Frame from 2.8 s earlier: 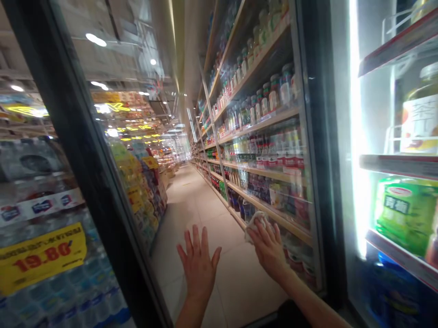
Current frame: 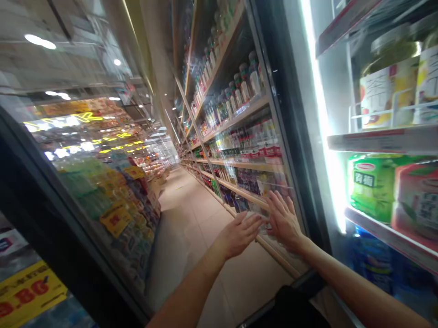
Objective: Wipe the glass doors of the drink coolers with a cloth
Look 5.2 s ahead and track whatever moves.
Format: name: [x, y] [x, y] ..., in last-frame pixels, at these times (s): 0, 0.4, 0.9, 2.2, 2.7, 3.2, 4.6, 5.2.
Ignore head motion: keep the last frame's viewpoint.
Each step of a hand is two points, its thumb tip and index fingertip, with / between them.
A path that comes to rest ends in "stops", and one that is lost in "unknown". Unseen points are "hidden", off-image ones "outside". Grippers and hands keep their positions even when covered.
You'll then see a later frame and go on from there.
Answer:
small pale cloth: [253, 219] [255, 189] [242, 136] [137, 163] [116, 161] [169, 165] [175, 155] [64, 118]
left hand: [253, 230]/[262, 222] [254, 202]/[262, 192] [248, 161]/[253, 148] [159, 176]/[147, 159] [146, 172]/[135, 157] [179, 181]/[175, 165] [186, 172]/[187, 156] [105, 132]/[85, 113]
right hand: [271, 211]/[265, 195] [273, 201]/[273, 184] [270, 182]/[273, 164] [215, 153]/[212, 134] [211, 160]/[205, 143] [211, 160]/[206, 143] [215, 160]/[207, 141] [217, 129]/[211, 109]

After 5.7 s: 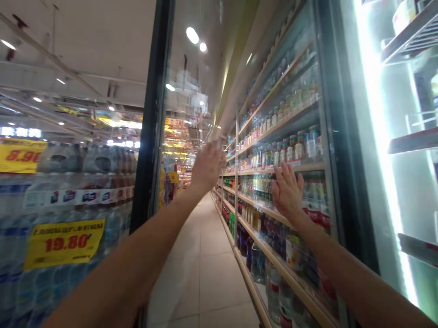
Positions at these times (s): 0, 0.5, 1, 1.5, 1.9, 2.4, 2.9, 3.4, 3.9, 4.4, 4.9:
small pale cloth: [216, 149] [215, 136] [200, 134] [197, 144] [216, 168] [201, 185] [199, 197] [180, 187] [175, 186] [208, 267] [216, 192]
left hand: [224, 161]/[225, 147] [226, 149]/[225, 135] [212, 144]/[208, 130] [210, 158]/[206, 143] [222, 183]/[224, 169] [206, 202]/[209, 186] [208, 213]/[209, 195] [195, 204]/[191, 186] [189, 205]/[184, 189] [199, 276]/[214, 267] [220, 211]/[222, 191]
right hand: [273, 182]/[274, 167] [273, 183]/[276, 166] [274, 183]/[275, 167] [274, 184]/[275, 167] [275, 184]/[276, 167] [275, 184]/[276, 167] [277, 183]/[278, 165] [276, 181]/[280, 165] [276, 181]/[281, 165] [276, 184]/[278, 168] [226, 213]/[218, 191]

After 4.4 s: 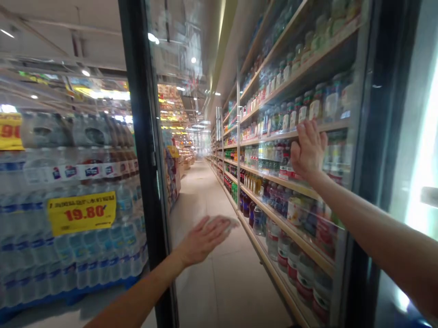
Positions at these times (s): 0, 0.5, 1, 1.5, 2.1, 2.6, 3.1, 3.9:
small pale cloth: [223, 225] [228, 154] [340, 124] [342, 123] [285, 156] [255, 174] [266, 182] [263, 189]
left hand: [215, 233]/[229, 225] [233, 174]/[234, 154] [222, 184]/[204, 159] [221, 182]/[205, 159] [223, 184]/[211, 163] [234, 198]/[223, 176] [235, 199]/[223, 178] [234, 202]/[223, 182]
right hand: [292, 145]/[296, 126] [242, 174]/[233, 151] [319, 134]/[327, 118] [316, 133]/[321, 119] [271, 172]/[270, 156] [255, 192]/[248, 177] [267, 200]/[260, 186] [263, 207]/[257, 192]

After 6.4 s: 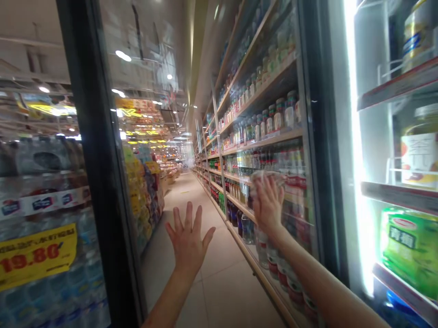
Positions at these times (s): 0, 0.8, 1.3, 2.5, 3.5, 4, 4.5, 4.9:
small pale cloth: [266, 181] [291, 145] [262, 123] [210, 100] [165, 169] [212, 170] [254, 141] [257, 166]
left hand: [209, 224]/[200, 208] [198, 188]/[185, 169] [196, 180]/[183, 162] [146, 154]/[137, 135] [136, 177]/[130, 156] [188, 186]/[179, 164] [207, 186]/[198, 164] [215, 196]/[206, 174]
right hand: [256, 199]/[256, 182] [277, 157]/[282, 140] [254, 139]/[252, 123] [199, 115]/[198, 96] [174, 181]/[156, 171] [217, 182]/[203, 173] [248, 157]/[243, 142] [253, 183]/[244, 171]

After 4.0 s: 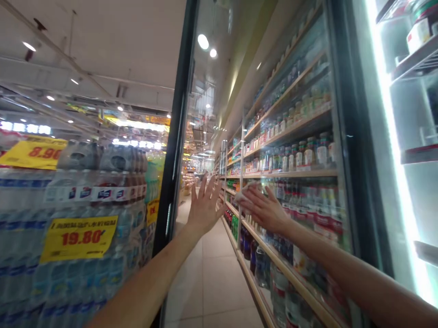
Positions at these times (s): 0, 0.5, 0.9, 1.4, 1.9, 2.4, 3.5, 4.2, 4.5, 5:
small pale cloth: [248, 193] [290, 173] [289, 197] [331, 189] [341, 214] [304, 201] [275, 224] [244, 232] [230, 213] [188, 258]
left hand: [226, 203]/[221, 183] [241, 206]/[236, 185] [247, 217]/[241, 196] [251, 228]/[247, 209] [256, 241]/[250, 218] [256, 243]/[250, 219] [251, 247]/[248, 222] [225, 257]/[222, 234] [216, 264]/[215, 241] [173, 268]/[174, 246]
right hand: [251, 204]/[240, 194] [281, 187]/[278, 173] [284, 213]/[276, 199] [323, 203]/[323, 186] [328, 230]/[334, 213] [298, 222]/[297, 204] [273, 243]/[263, 227] [248, 243]/[234, 231] [235, 226]/[225, 211] [190, 276]/[177, 262]

